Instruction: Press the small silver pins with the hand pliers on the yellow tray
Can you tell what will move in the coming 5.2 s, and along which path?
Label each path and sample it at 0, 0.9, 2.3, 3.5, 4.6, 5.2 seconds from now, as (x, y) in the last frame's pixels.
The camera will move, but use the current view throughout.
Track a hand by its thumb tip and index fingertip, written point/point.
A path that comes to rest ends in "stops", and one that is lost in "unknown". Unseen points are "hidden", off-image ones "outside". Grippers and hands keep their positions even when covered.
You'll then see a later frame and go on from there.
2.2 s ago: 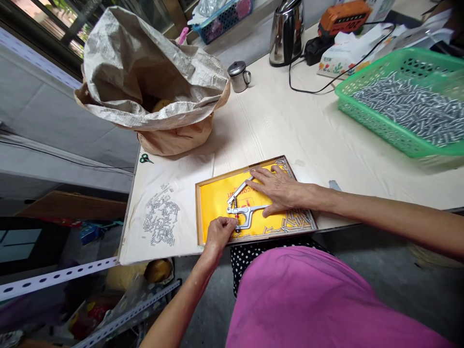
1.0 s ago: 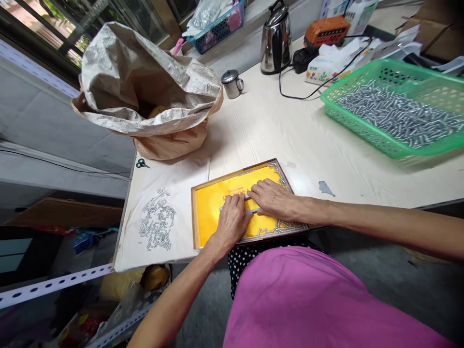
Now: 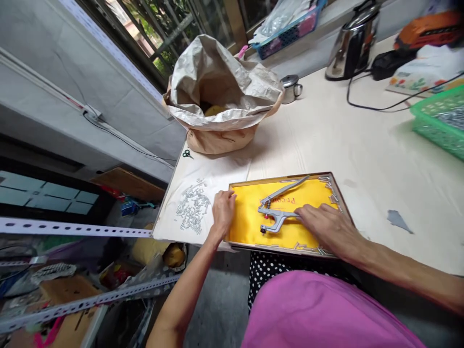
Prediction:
small silver pin: hidden (207, 198) (260, 224) hidden hidden hidden
left hand: (233, 197)/(235, 194) (206, 199)/(207, 200) (260, 222)/(258, 227) (282, 221)/(280, 199) (224, 194)/(227, 192) (206, 183)/(203, 185)
right hand: (304, 219)/(300, 224) (299, 215)/(299, 217) (283, 218)/(282, 206) (282, 220)/(277, 202) (295, 217)/(292, 222) (306, 215)/(302, 216)

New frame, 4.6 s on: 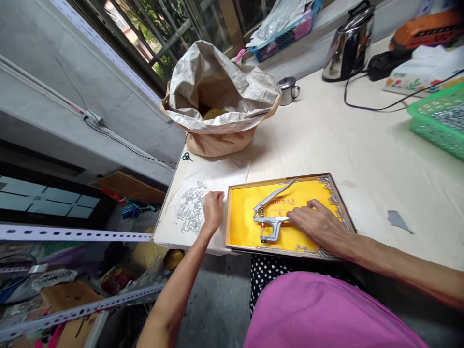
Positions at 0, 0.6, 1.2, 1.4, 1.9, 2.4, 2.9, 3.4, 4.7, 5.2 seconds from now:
silver hand pliers: (274, 215) (284, 210) (282, 209) (285, 208) (285, 205) (277, 208) (277, 209) (277, 212) (285, 208) (278, 208)
small silver pin: hidden (206, 186) (220, 189) (248, 204) (256, 211) (267, 220) (268, 223) (269, 226) hidden hidden
left hand: (224, 197)/(227, 194) (206, 186)/(204, 188) (219, 190)/(220, 190) (247, 206)/(248, 207) (257, 213)/(257, 213) (271, 219)/(266, 222) (272, 222)/(267, 227) (277, 227)/(266, 231) (289, 215)/(287, 201) (293, 223)/(293, 218)
right hand: (295, 219)/(292, 224) (306, 217)/(302, 218) (308, 217)/(303, 220) (311, 215)/(307, 219) (308, 211)/(305, 215) (298, 213)/(296, 217) (297, 214)/(295, 216) (293, 217)/(292, 211) (292, 213)/(293, 203) (293, 205)/(294, 202)

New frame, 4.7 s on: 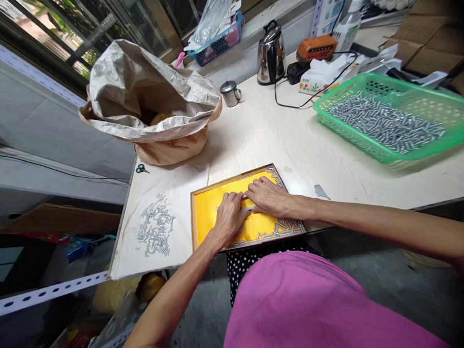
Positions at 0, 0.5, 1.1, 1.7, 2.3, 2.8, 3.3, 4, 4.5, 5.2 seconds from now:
silver hand pliers: (244, 204) (238, 206) (235, 222) (235, 221) (228, 219) (226, 221) stops
left hand: (248, 210)/(245, 197) (252, 216)/(252, 211) (187, 204)/(192, 205) (166, 200)/(169, 200) (221, 232)/(220, 238) (223, 237)/(220, 244) (224, 239)/(221, 247) (224, 240)/(221, 246) (224, 239)/(221, 246) (228, 229)/(224, 212)
right hand: (251, 207)/(250, 197) (250, 199)/(251, 196) (247, 192)/(249, 197) (247, 195)/(249, 197) (235, 195)/(238, 200) (231, 197)/(234, 201) (232, 198)/(235, 202) (233, 225)/(226, 206) (242, 229)/(235, 202) (238, 219)/(227, 213)

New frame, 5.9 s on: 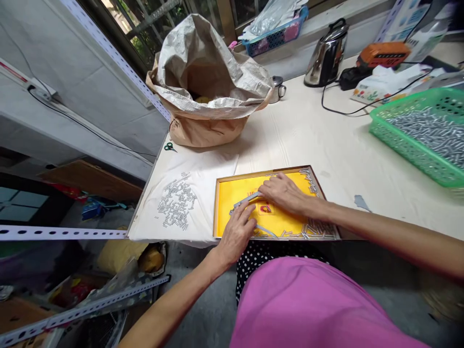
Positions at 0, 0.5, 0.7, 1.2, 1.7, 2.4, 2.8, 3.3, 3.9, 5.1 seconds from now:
silver hand pliers: (252, 210) (287, 174) (292, 181) (294, 179) (293, 185) (281, 188) (275, 205) (268, 210) (267, 209) (263, 206)
yellow tray: (273, 205) (274, 205) (273, 204) (267, 190) (268, 197) (269, 203) stops
small silver pin: hidden hidden hidden hidden hidden hidden hidden hidden (206, 184) (253, 222)
left hand: (256, 225)/(258, 226) (214, 211)/(210, 206) (213, 209)/(213, 211) (208, 179)/(205, 184) (208, 183)/(203, 188) (206, 203)/(206, 207) (183, 187)/(186, 189) (186, 186)/(188, 189) (206, 188)/(208, 187) (257, 219)/(250, 223)
right hand: (260, 197)/(264, 198) (305, 162)/(306, 171) (310, 173)/(309, 183) (317, 174)/(315, 185) (314, 175)/(313, 186) (304, 180)/(305, 189) (303, 186)/(298, 185) (277, 184)/(284, 189) (275, 186)/(283, 189) (266, 184)/(274, 185)

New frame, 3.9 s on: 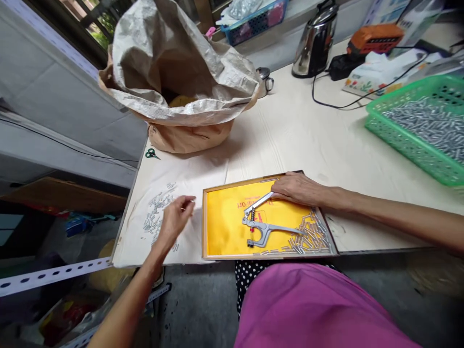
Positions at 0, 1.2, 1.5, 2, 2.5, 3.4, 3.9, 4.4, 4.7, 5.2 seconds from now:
silver hand pliers: (264, 221) (259, 220) (259, 224) (259, 228) (258, 230) (253, 221) (258, 222) (270, 217) (279, 206) (283, 209)
small silver pin: (194, 199) (250, 240) (249, 243) (249, 245) hidden hidden hidden hidden hidden hidden
small silver pin: hidden hidden hidden hidden hidden hidden hidden hidden (193, 217) (250, 214)
left hand: (195, 204)/(196, 202) (254, 237)/(247, 241) (250, 242)/(246, 247) (249, 243)/(246, 251) (249, 240)/(242, 234) (257, 228)/(251, 211) (237, 224)/(238, 222) (179, 222)/(180, 225) (191, 218)/(192, 221) (252, 215)/(251, 220)
right hand: (271, 197)/(279, 197) (261, 195)/(269, 195) (261, 200)/(268, 198) (270, 235)/(262, 201) (274, 235)/(264, 207) (256, 228)/(260, 213) (275, 196)/(280, 195) (288, 192)/(294, 192) (299, 182)/(302, 183) (309, 186)/(310, 185)

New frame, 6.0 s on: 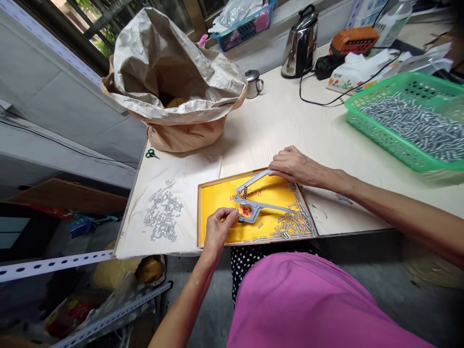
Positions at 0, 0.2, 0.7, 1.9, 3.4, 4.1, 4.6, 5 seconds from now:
silver hand pliers: (254, 200) (247, 205) (245, 209) (246, 219) (255, 213) (257, 214) (250, 216) (250, 217)
small silver pin: (238, 212) (236, 218) (235, 223) (238, 233) hidden hidden hidden hidden
left hand: (238, 211)/(236, 213) (237, 217)/(236, 220) (235, 221)/(234, 225) (235, 231)/(236, 237) (266, 227)/(264, 225) (176, 216)/(180, 218) (238, 225)/(235, 227) (241, 229)/(238, 233)
right hand: (270, 174)/(274, 175) (258, 180)/(263, 180) (250, 183)/(257, 182) (258, 234)/(247, 194) (265, 189)/(270, 191) (270, 186)/(274, 188) (257, 191)/(264, 190) (255, 193)/(262, 191)

